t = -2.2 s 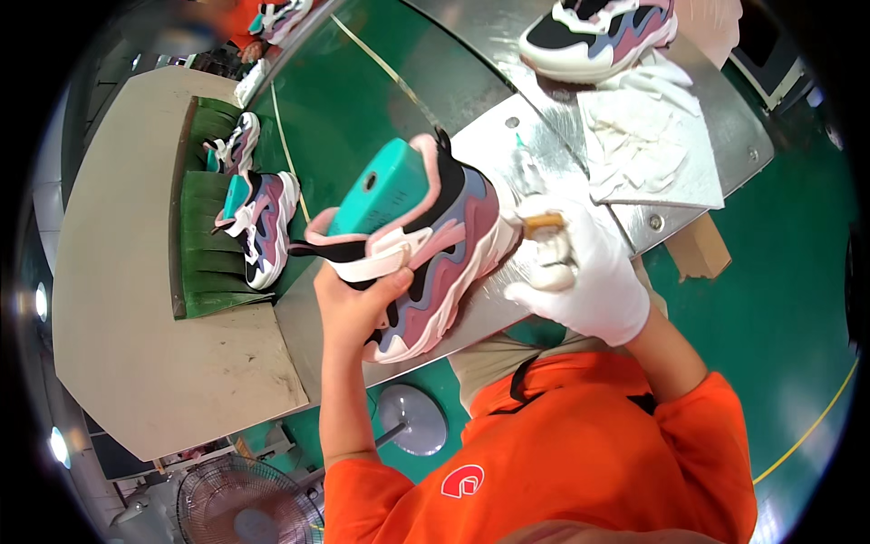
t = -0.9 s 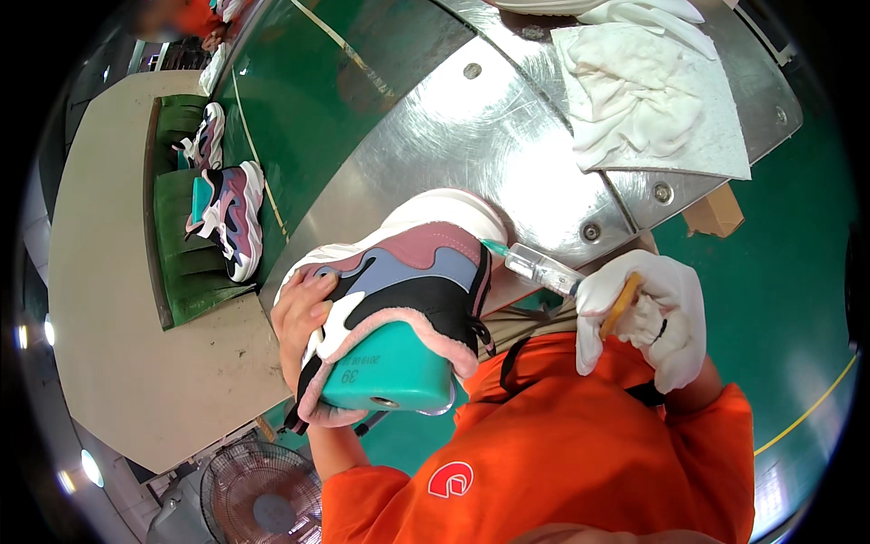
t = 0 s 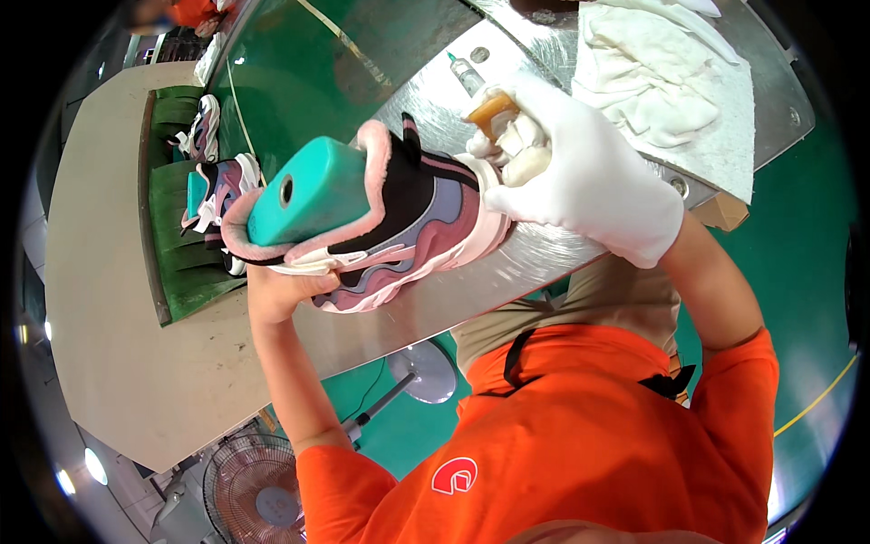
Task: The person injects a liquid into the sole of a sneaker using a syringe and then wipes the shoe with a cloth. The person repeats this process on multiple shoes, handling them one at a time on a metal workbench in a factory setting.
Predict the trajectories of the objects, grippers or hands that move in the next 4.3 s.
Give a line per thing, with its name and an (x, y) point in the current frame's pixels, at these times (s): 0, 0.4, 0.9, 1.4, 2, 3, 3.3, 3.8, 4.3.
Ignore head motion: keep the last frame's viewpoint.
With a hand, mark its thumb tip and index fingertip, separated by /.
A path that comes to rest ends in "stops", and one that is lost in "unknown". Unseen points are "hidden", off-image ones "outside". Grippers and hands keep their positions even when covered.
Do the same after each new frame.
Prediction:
pink, black and white sneaker on teal last: (381, 218) (383, 213) (381, 207) (396, 232) (410, 238) (398, 211) (394, 190) (406, 188) (401, 186)
syringe with green tip and padded plunger: (487, 103) (488, 102) (480, 92) (619, 73) (622, 159) (609, 148) (551, 111) (554, 104) (574, 15)
left hand: (330, 281)/(298, 204) (328, 268)/(300, 194) (337, 259)/(300, 171) (369, 285)/(303, 202) (404, 297)/(285, 252) (348, 258)/(297, 193) (325, 220)/(302, 164) (350, 215)/(337, 158) (353, 207)/(342, 151)
right hand: (494, 188)/(485, 132) (493, 181)/(476, 122) (508, 195)/(483, 128) (593, 184)/(602, 99) (570, 286)/(611, 179) (595, 271)/(602, 180) (563, 216)/(551, 148) (571, 193)/(555, 139) (551, 114)/(555, 41)

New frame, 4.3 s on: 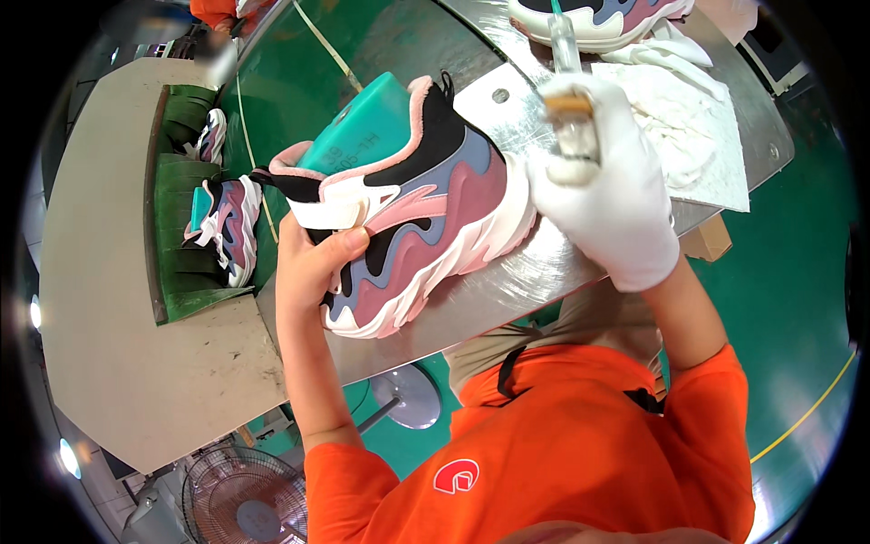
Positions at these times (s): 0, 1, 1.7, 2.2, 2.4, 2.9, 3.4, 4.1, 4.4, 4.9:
pink, black and white sneaker on teal last: (405, 218) (414, 232) (410, 237) (412, 236) (416, 235) (411, 231) (406, 232) (433, 289) stops
syringe with green tip and padded plunger: (568, 75) (624, 257) (573, 246) (573, 249) (574, 249) (627, 190) (590, 135) (617, 198) (576, 204) (575, 202)
left hand: (362, 234)/(351, 181) (387, 276)/(352, 222) (398, 290)/(302, 227) (398, 289)/(299, 230) (402, 290)/(305, 228) (397, 287)/(306, 226) (392, 283)/(339, 223) (400, 315)/(373, 291) (401, 321)/(368, 293) (402, 325)/(371, 293)
right hand: (542, 162)/(550, 99) (611, 360)/(613, 258) (575, 370)/(568, 264) (566, 360)/(569, 266) (570, 363)/(570, 269) (609, 315)/(627, 213) (530, 227)/(574, 148) (607, 269)/(592, 236) (578, 253)/(544, 229) (578, 256)/(543, 230)

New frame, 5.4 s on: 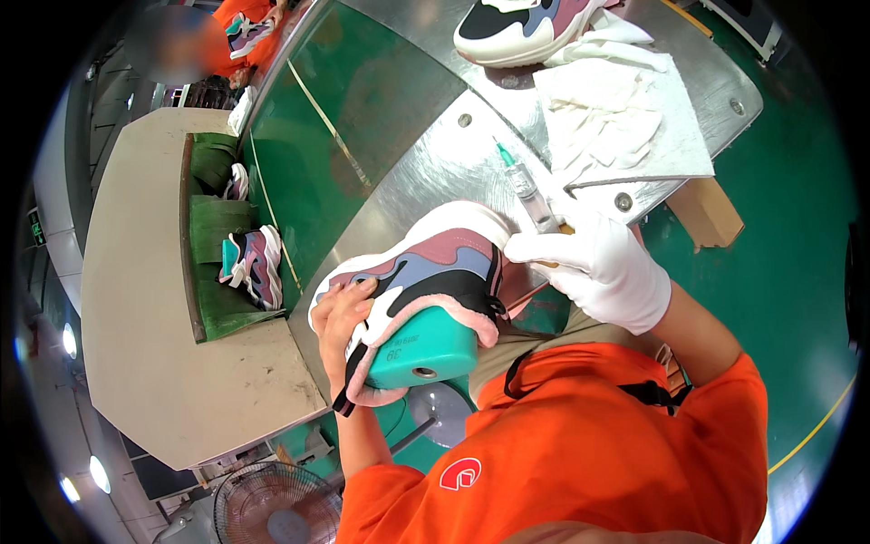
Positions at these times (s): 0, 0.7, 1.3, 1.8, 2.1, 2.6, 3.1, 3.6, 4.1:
syringe with green tip and padded plunger: (541, 215) (556, 189) (572, 257) (568, 271) (571, 275) (579, 242) (604, 228) (565, 270) (570, 201)
right hand: (548, 262)/(517, 248) (567, 263)/(534, 204) (668, 353)/(574, 265) (641, 388)/(564, 286) (640, 398)/(571, 293) (649, 363)/(577, 256) (638, 352)/(605, 231) (637, 394)/(575, 296) (579, 338)/(568, 214)

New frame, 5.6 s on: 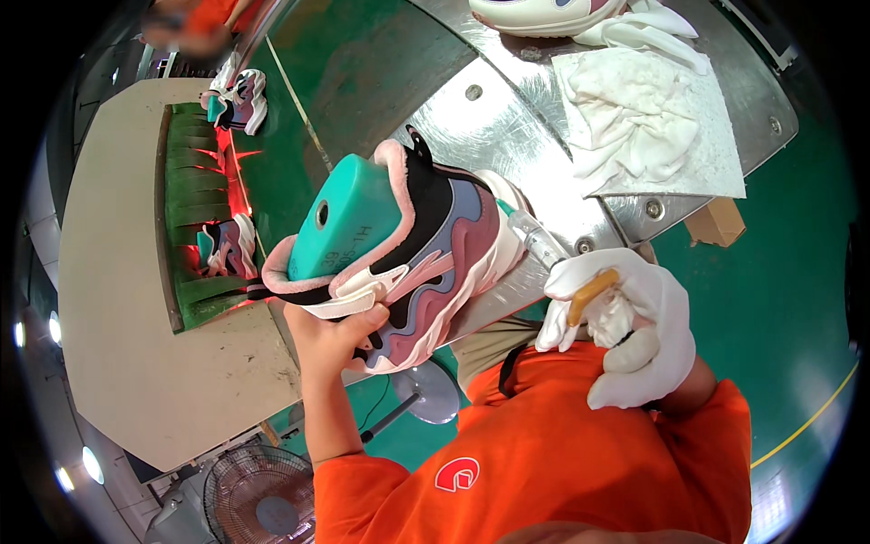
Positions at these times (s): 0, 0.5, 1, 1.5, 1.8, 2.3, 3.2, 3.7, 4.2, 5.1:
pink, black and white sneaker on teal last: (404, 258) (408, 257) (414, 257) (363, 190) (312, 114) (330, 84) (326, 88) (327, 85) (310, 102) (307, 109)
pink, black and white sneaker on teal last: (548, 15) (548, 15) (548, 15) (548, 15) (548, 15) (548, 15) (548, 15) (548, 15) (548, 15) outside
syringe with green tip and padded plunger: (556, 261) (555, 260) (560, 268) (645, 145) (654, 157) (706, 174) (450, 56) (388, 61) (625, 139) (682, 166)
left hand: (380, 305)/(326, 244) (386, 304)/(339, 245) (392, 303)/(354, 239) (338, 198)/(319, 171) (287, 96)/(278, 107) (307, 64)/(292, 82) (345, 173)/(325, 130) (342, 169)/(325, 125) (331, 173)/(325, 150) outside
right hand: (582, 406)/(584, 351) (567, 398)/(602, 365) (566, 410)/(557, 303) (591, 248)/(622, 166) (593, 225)/(630, 168) (635, 227)/(672, 178) (403, 143)/(397, 70) (360, 131)/(358, 72) (552, 242)/(576, 166) (672, 271)/(682, 179)

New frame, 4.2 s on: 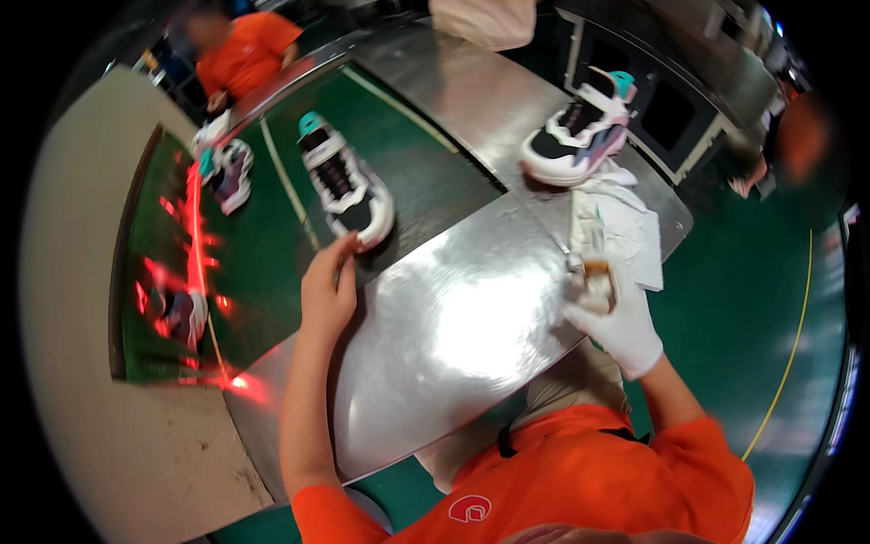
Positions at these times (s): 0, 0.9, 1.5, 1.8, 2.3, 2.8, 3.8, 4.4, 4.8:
pink, black and white sneaker on teal last: (580, 136) (552, 132) (442, 318) (432, 353) (426, 357) (431, 349) (434, 355) (436, 344) (435, 345)
syringe with green tip and padded plunger: (595, 252) (624, 264) (617, 234) (610, 228) (618, 229) stops
left hand: (352, 260)/(353, 237) (560, 118)/(516, 81) (449, 307)/(390, 270) (407, 335)/(364, 292) (403, 329)/(361, 288) (395, 326)/(353, 285) (391, 370)/(327, 318) (386, 353)/(326, 309) (383, 359)/(314, 308)
right hand: (566, 314)/(577, 266) (634, 319)/(631, 268) (630, 294)/(621, 243) (624, 286)/(615, 217) (492, 346)/(473, 260) (491, 337)/(462, 271) (518, 313)/(481, 290) (519, 296)/(487, 294) (518, 296)/(485, 289)

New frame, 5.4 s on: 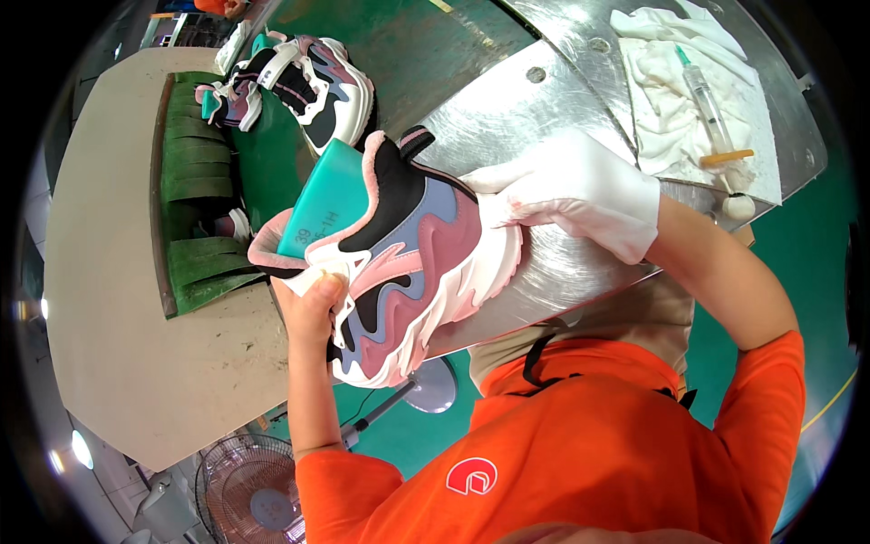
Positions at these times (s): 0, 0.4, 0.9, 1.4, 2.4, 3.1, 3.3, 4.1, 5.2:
left hand: (325, 269)/(298, 213) (328, 269)/(294, 215) (326, 267)/(311, 219) (326, 266)/(305, 219) (331, 264)/(312, 217) (328, 259)/(319, 220) (331, 262)/(322, 225) (326, 263)/(304, 218) (337, 258)/(314, 214)
right hand: (504, 209)/(476, 188) (498, 197)/(476, 187) (499, 194)/(478, 193) (511, 216)/(472, 187) (499, 201)/(482, 207) (493, 203)/(469, 183) (503, 221)/(468, 183) (512, 220)/(475, 185) (505, 205)/(479, 190)

